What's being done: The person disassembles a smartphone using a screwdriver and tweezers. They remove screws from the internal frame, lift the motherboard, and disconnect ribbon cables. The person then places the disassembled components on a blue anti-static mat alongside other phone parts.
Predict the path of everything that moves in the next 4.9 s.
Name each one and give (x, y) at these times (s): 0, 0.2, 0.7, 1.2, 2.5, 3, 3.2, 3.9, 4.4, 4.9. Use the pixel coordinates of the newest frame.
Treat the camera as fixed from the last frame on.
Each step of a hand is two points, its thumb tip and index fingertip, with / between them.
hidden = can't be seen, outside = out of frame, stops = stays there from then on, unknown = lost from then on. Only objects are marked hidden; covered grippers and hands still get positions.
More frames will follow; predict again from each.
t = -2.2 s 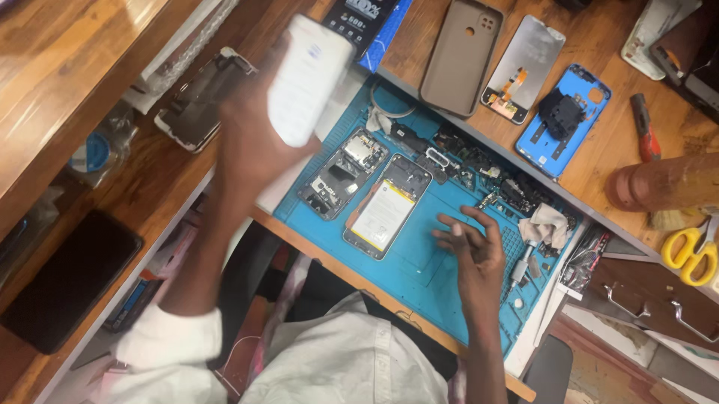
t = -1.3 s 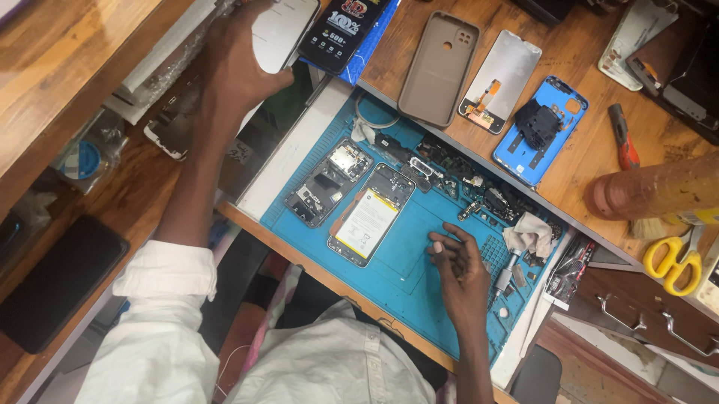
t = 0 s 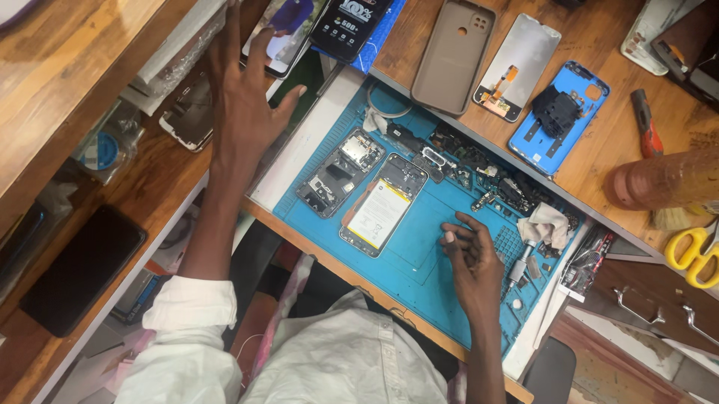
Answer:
opened phone with exposed motherboard and battery: hidden hidden hidden hidden hidden hidden hidden (462, 237) (458, 239) (424, 252)
left hand: (300, 90)/(268, 28) (294, 85)/(262, 37) (299, 66)/(270, 18) (292, 64)/(289, 26) unknown
right hand: (449, 236)/(456, 217) (450, 235)/(458, 216) (451, 237)/(459, 217) (448, 237)/(459, 214) (443, 242)/(453, 219) (445, 247)/(452, 223) (444, 247)/(452, 223) (465, 271)/(505, 259) (447, 280)/(456, 265) (478, 253)/(478, 251)

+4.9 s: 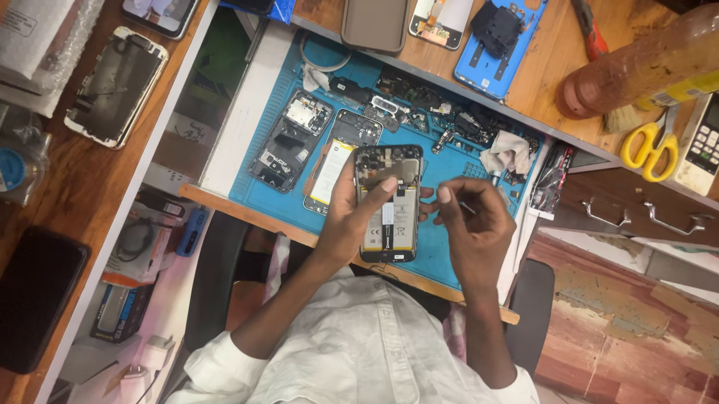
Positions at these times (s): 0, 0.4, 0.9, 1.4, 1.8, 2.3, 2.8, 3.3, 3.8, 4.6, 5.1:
opened phone with exposed motherboard and battery: (388, 203) (384, 211) (388, 214) (383, 215) (382, 218) (380, 219) (381, 220) (378, 219) (376, 233) stops
left hand: (390, 182)/(389, 154) (408, 195)/(400, 179) (415, 192)/(406, 181) (408, 185)/(406, 177) (410, 188)/(408, 178) (408, 188)/(404, 173) (410, 190)/(408, 180) (409, 189)/(407, 177) (397, 191)/(394, 196) stops
right hand: (443, 193)/(444, 191) (420, 196)/(424, 193) (425, 192)/(421, 195) (422, 191)/(426, 181) (426, 195)/(429, 179) (424, 199)/(426, 180) (422, 201)/(425, 182) (421, 200)/(424, 182) (492, 99)/(498, 85) (469, 92)/(481, 38) (509, 90)/(538, 69)

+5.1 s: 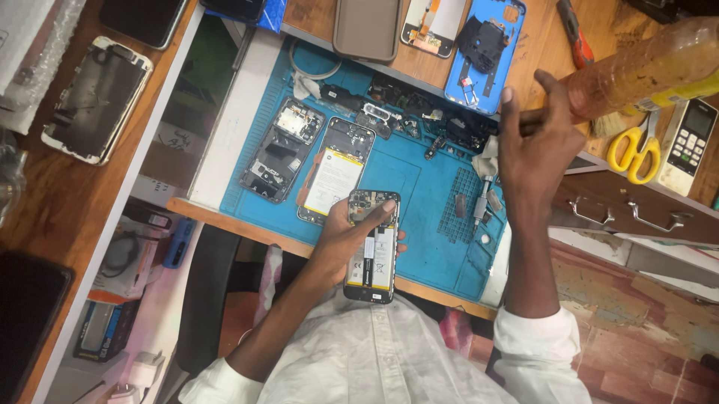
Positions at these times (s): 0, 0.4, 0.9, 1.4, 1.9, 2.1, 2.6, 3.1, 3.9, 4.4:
opened phone with exposed motherboard and battery: (372, 247) (372, 242) (332, 232) (339, 240) (352, 234) (382, 233) (432, 220) (423, 219) stops
blue phone back cover: (484, 54) (484, 54) (484, 144) (402, 200) (385, 198) (401, 199) stops
black plastic motherboard cover: (482, 44) (482, 44) (471, 176) (397, 217) hidden hidden hidden (387, 225) stops
silver precision screwdriver: (481, 204) (481, 204) (481, 204) (481, 204) (481, 204) (481, 204) (481, 204) (481, 204) (496, 201) (494, 199)
small SIM card tray: (469, 90) (469, 90) (452, 201) (384, 236) hidden hidden hidden hidden hidden hidden
left hand: (393, 204)/(388, 208) (389, 199)/(386, 204) (337, 189)/(342, 192) (342, 196)/(347, 196) (362, 193)/(364, 192) (394, 194)/(394, 193) (425, 203)/(414, 176) (423, 231)/(422, 193) (402, 230)/(436, 201) (405, 237)/(435, 202)
right hand: (501, 93)/(530, 72) (492, 107)/(520, 80) (483, 208)/(490, 191) (411, 240)/(414, 224) (392, 240)/(394, 234) (414, 237)/(404, 227) (434, 242)/(435, 223) (425, 243)/(444, 221) (481, 200)/(490, 186) (470, 196)/(516, 173)

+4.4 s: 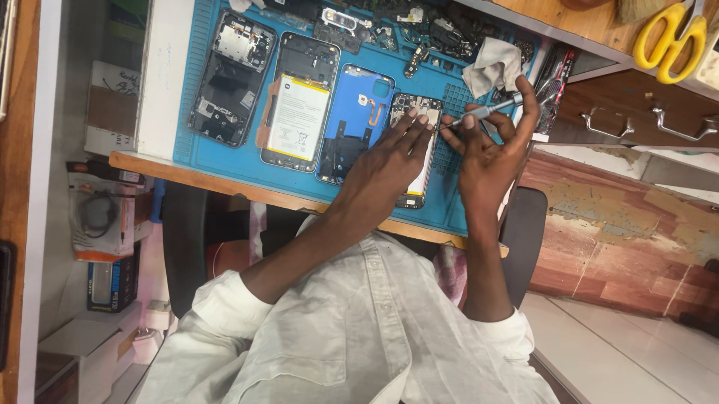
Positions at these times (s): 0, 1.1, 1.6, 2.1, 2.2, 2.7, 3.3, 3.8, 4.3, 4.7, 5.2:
silver precision screwdriver: (485, 111) (462, 129) (460, 128) (483, 122) (478, 123) (482, 124) (463, 167) (456, 168) (451, 151) (455, 141) (459, 140)
left hand: (391, 172)/(424, 127) (386, 172)/(422, 126) (387, 169)/(422, 125) (388, 165)/(421, 127) (402, 161)/(419, 125) (355, 139)/(356, 136) (367, 144)/(382, 126) (395, 152)/(421, 125) (393, 158)/(417, 127) stops
right hand: (466, 116)/(524, 81) (473, 140)/(467, 111) (467, 140)/(472, 109) (468, 126)/(528, 97) (466, 127)/(523, 94) (479, 123)/(515, 89) (442, 160)/(451, 150) (434, 159)/(438, 156) (435, 140)/(438, 141) (438, 130)/(438, 128) (436, 132)/(438, 130)

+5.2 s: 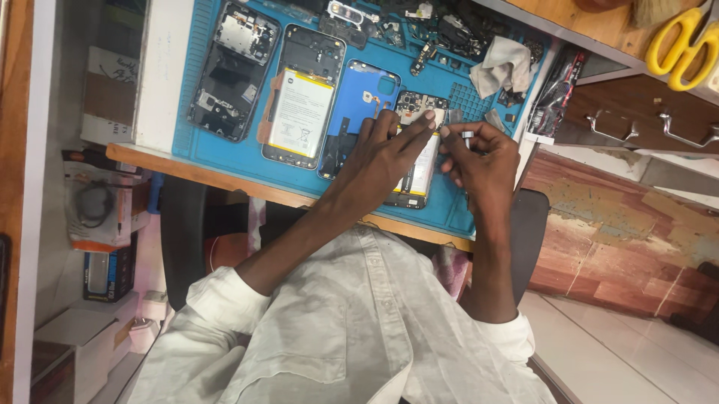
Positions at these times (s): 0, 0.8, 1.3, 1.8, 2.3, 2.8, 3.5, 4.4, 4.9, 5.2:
black plastic motherboard cover: (337, 153) (337, 153) (342, 177) (364, 174) (420, 129) (409, 123) (407, 123) (417, 126) stops
silver precision screwdriver: (467, 141) (437, 182) (438, 185) (445, 196) stops
left hand: (399, 156)/(427, 127) (343, 177)/(337, 133) (348, 186)/(345, 171) (364, 207)/(368, 198) (392, 189)/(391, 176) (388, 145)/(388, 123) (392, 144)/(387, 114) (404, 155)/(387, 144) (412, 151)/(402, 128) (420, 167)/(412, 127)
right hand: (444, 132)/(446, 129) (438, 161)/(448, 146) (440, 161)/(451, 145) (421, 178)/(418, 165) (442, 126)/(447, 107) (434, 116)/(441, 93) (432, 114)/(440, 94) (444, 121)/(448, 107) stops

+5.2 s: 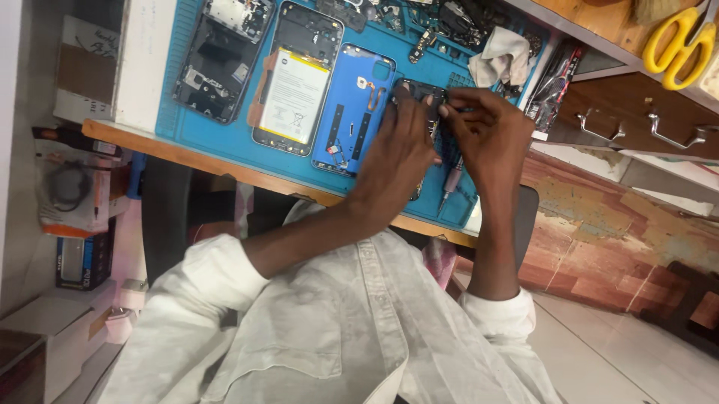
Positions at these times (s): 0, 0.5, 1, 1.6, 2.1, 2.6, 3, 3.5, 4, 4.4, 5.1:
silver precision screwdriver: (453, 178) (468, 154) (351, 97) (340, 103) (388, 89) (475, 110) (462, 116) (468, 117) (462, 115) (460, 116) (474, 117)
left hand: (419, 154)/(413, 112) (409, 145)/(409, 116) (408, 174)/(409, 174) (401, 174)/(403, 172) (426, 156)/(410, 123) (430, 141)/(417, 105) (417, 139)/(417, 118) (412, 136)/(410, 111) (411, 137)/(409, 111) (402, 139)/(409, 109) (408, 137)/(409, 110)
right hand: (447, 109)/(455, 92) (470, 143)/(488, 111) (372, 96)/(373, 40) (366, 107)/(357, 52) (409, 89)/(424, 38) (483, 110)/(515, 80) (467, 116)/(498, 86) (471, 115)/(506, 86) (464, 114)/(502, 83) (462, 114)/(498, 83) (476, 115)/(510, 88)

